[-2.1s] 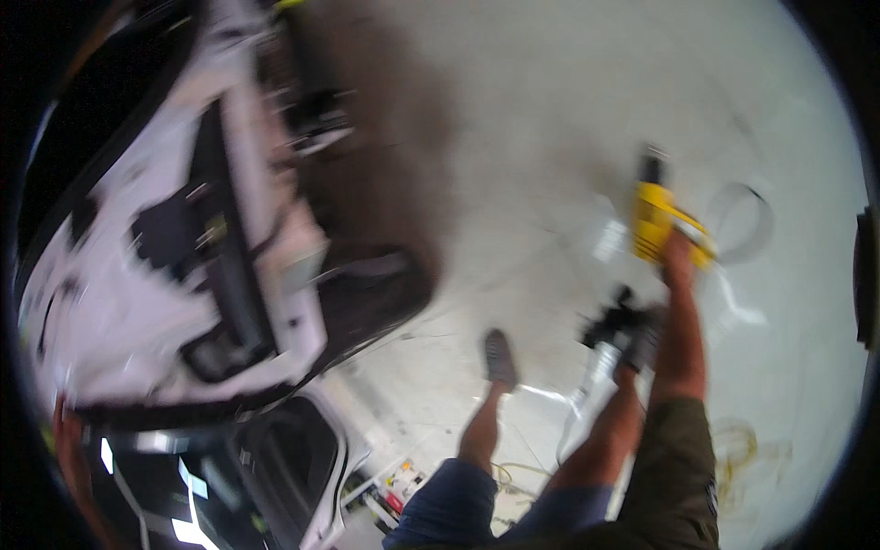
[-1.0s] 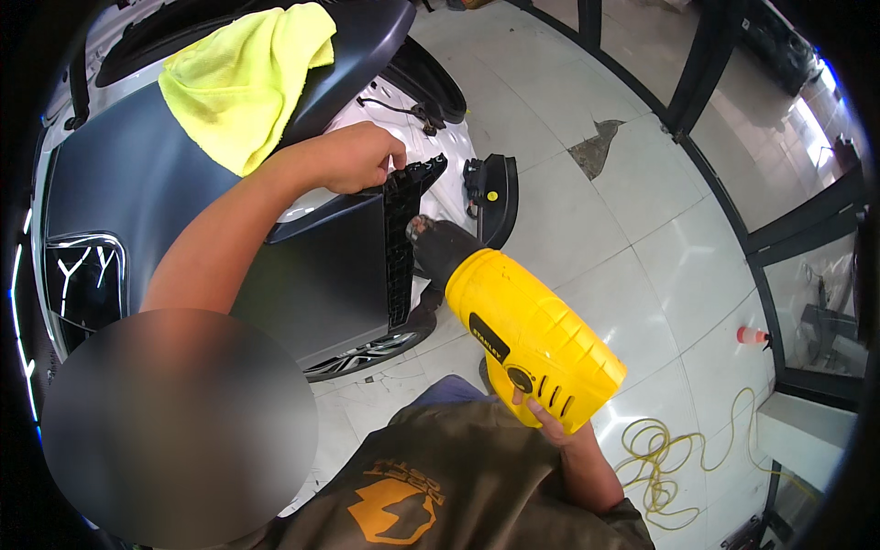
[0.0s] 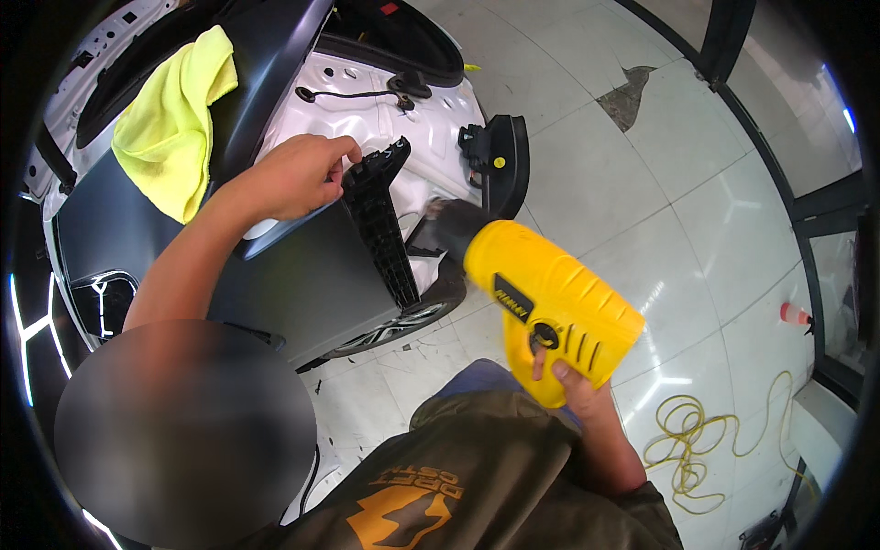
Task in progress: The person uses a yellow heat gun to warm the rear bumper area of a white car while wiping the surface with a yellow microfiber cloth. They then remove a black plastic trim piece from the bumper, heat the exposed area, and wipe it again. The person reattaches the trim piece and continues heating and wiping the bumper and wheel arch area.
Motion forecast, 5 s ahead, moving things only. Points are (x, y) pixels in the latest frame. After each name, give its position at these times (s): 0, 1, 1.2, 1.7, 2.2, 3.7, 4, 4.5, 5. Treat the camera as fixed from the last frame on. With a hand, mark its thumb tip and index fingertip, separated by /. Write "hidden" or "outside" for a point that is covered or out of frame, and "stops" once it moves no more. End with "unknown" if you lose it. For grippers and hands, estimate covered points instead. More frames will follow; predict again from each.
yellow heat gun: (540, 298) (633, 289) (618, 286) stops
left hand: (330, 184)/(349, 161) (313, 200)/(312, 176) (320, 202)/(322, 180) (331, 187)/(336, 170) (330, 185)/(337, 168) (338, 177)/(346, 151) (300, 225)/(293, 208) (357, 248)/(348, 213) (353, 239)/(323, 210)
right hand: (548, 360)/(556, 328) (639, 302)/(644, 296) (587, 299)/(585, 285) (350, 261)/(347, 205) (348, 256)/(341, 213) (368, 231)/(345, 194) (376, 215)/(364, 182) (379, 212)/(356, 186) (526, 262)/(517, 241)

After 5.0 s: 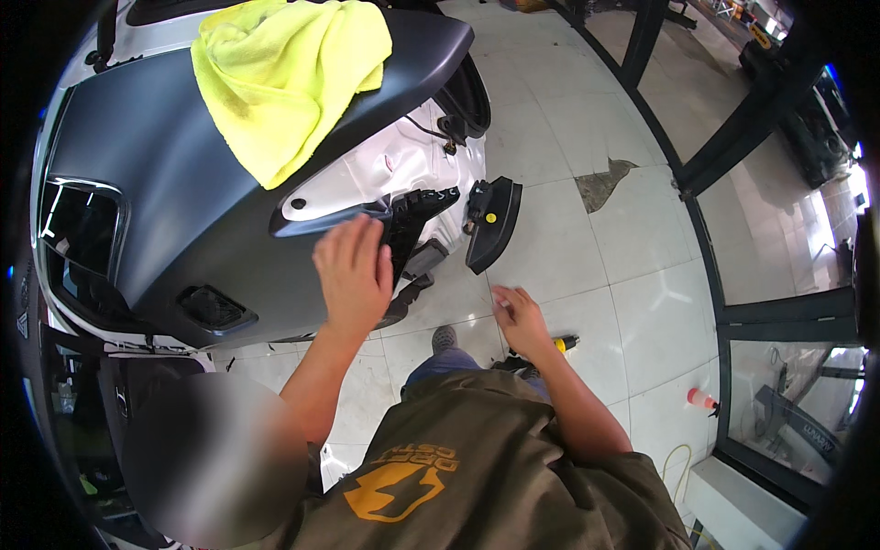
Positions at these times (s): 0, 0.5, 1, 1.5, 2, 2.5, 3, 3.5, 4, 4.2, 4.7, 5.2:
yellow heat gun: (561, 344) (561, 344) (542, 350) (552, 348) (575, 331) (534, 378) (488, 379) (502, 364) (540, 309) (556, 291) (610, 232) (551, 187)
left hand: (383, 252)/(370, 219) (369, 216)/(317, 196) (290, 186)/(261, 164) (326, 235)/(295, 210) (372, 195)/(389, 190) (387, 188)/(393, 185) (400, 174)/(417, 172) (250, 248)/(248, 229) (330, 262)/(289, 254) (332, 253)/(291, 257) (358, 237)/(302, 251) (319, 291)/(278, 305)
right hand: (499, 309)/(496, 290) (564, 372)/(565, 368) (532, 371)/(538, 368) (549, 362)/(554, 358) (560, 380)/(573, 358) (506, 416)/(516, 403) (473, 433)/(491, 407) (484, 431)/(504, 395) (549, 378)/(551, 344) (569, 361)/(568, 327) (635, 283)/(615, 272) (569, 213)/(567, 194)

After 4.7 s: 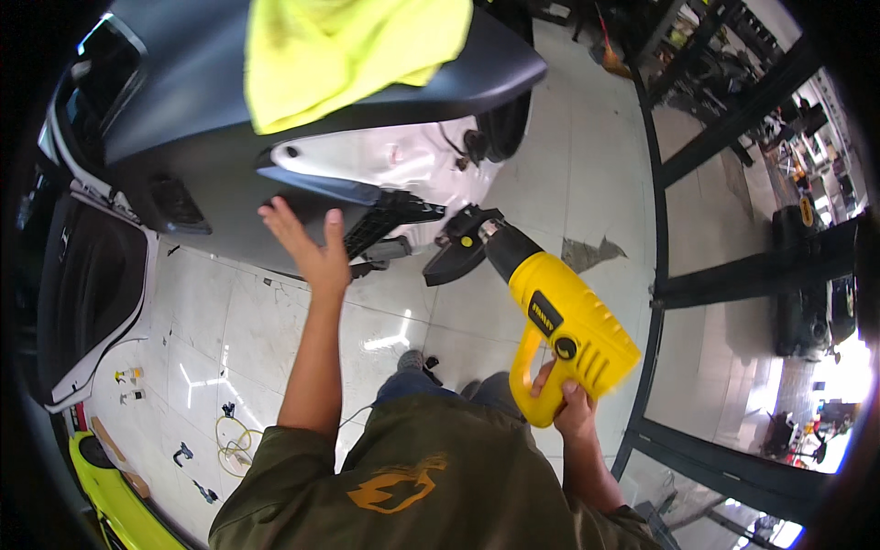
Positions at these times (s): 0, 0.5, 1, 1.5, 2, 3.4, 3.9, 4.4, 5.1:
yellow heat gun: (564, 320) (529, 245) (514, 285) stops
left hand: (329, 211)/(273, 198) (271, 245)/(229, 239) (244, 240)/(197, 240) (261, 277)/(241, 262) (331, 233)/(297, 225) (363, 226)/(346, 214) (359, 223)/(350, 215) (367, 217)/(357, 208) (358, 209)/(351, 209)
right hand: (562, 377)/(550, 357) (538, 270)/(545, 252) (514, 293)/(515, 292) (494, 274)/(488, 270) (399, 196)/(398, 189) (367, 208)/(366, 209) (389, 215)/(383, 222) (385, 214)/(374, 214) (371, 208)/(367, 215)

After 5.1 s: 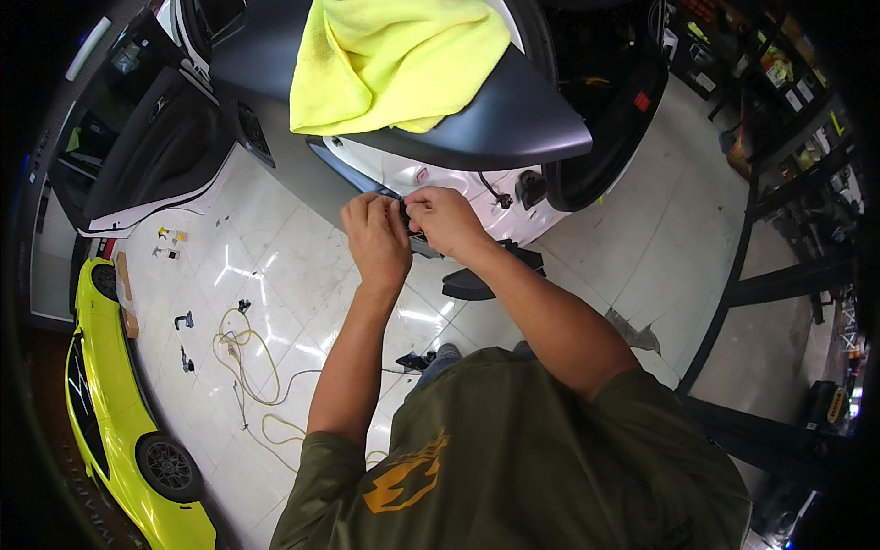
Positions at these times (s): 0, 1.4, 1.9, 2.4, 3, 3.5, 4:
left hand: (396, 203)/(390, 201) (399, 216)/(365, 191) (398, 212)/(354, 187) (400, 214)/(349, 189) stops
right hand: (411, 207)/(408, 209) (410, 200)/(419, 200) (415, 200)/(423, 201) (414, 203)/(422, 204) (417, 202)/(424, 202) (421, 201)/(430, 206) (420, 199)/(434, 201)

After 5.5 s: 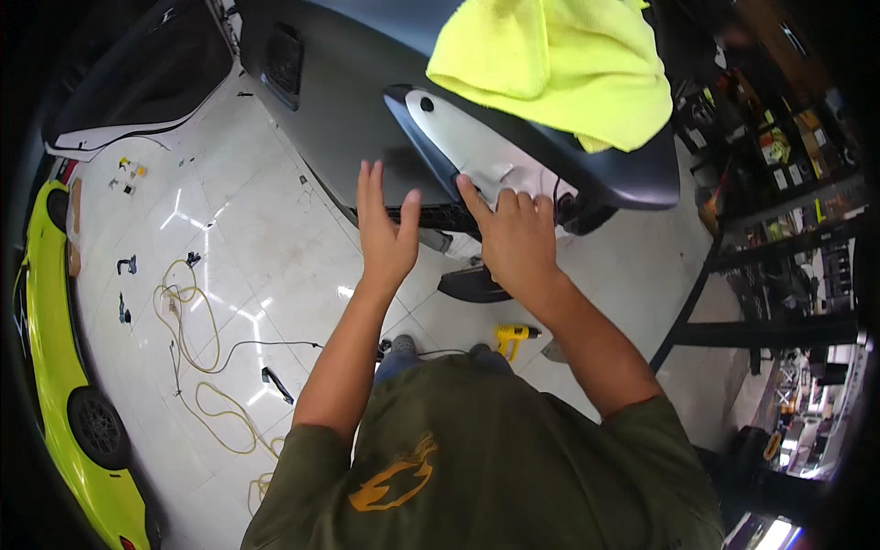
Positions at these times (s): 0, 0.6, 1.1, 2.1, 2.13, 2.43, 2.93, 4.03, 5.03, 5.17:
left hand: (420, 192)/(376, 158) (451, 204)/(393, 142) (444, 213)/(410, 162) (433, 213)/(414, 179) (432, 212)/(414, 179) (436, 207)/(419, 161) (429, 205)/(401, 150) (454, 196)/(443, 157) (597, 203)/(637, 169) (599, 210)/(645, 173)
right hand: (500, 224)/(466, 182) (496, 224)/(491, 196) (485, 207)/(486, 193) (548, 272)/(549, 269) (547, 281)/(548, 278) (542, 349)/(543, 346) (544, 354)/(545, 348) unknown

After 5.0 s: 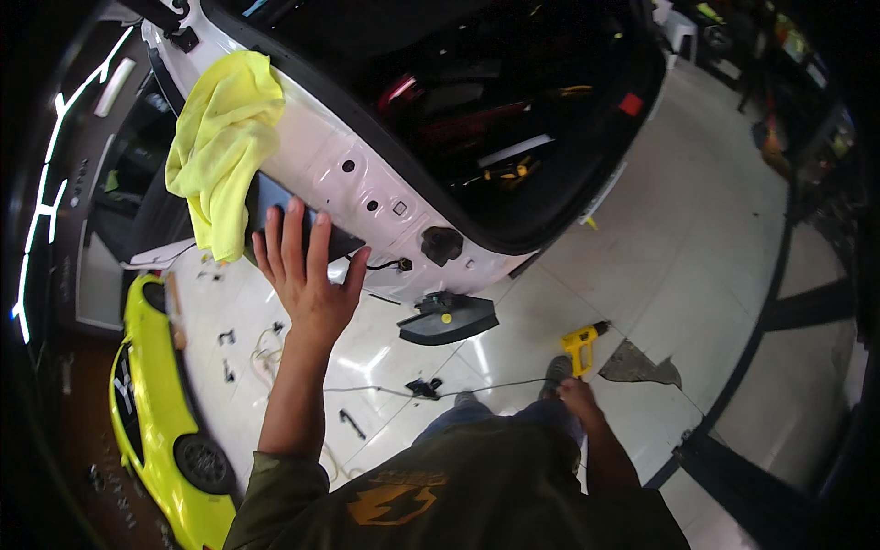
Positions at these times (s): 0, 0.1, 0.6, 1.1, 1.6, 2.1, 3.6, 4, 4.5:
yellow heat gun: (582, 341) (582, 341) (582, 341) (582, 341) (582, 341) (582, 341) (559, 345) (623, 335) hidden
yellow microfiber cloth: (223, 144) (223, 144) (220, 116) (133, 131) (534, 191) (543, 191) (509, 182) stops
left hand: (361, 250)/(324, 213) (357, 259)/(311, 220) (225, 178)/(199, 166) (89, 108)/(92, 111) (596, 274)/(600, 239) (240, 179)/(214, 186) (257, 128)/(245, 121) (230, 225)/(220, 215) (549, 444)/(541, 425)
right hand: (559, 388)/(561, 386) (590, 383)/(592, 383) (583, 368)/(584, 369) (606, 370)/(605, 371) (574, 269)/(562, 257) (529, 213)/(529, 190) (560, 350)/(569, 347) (632, 356)/(629, 352) (848, 205)/(826, 156)

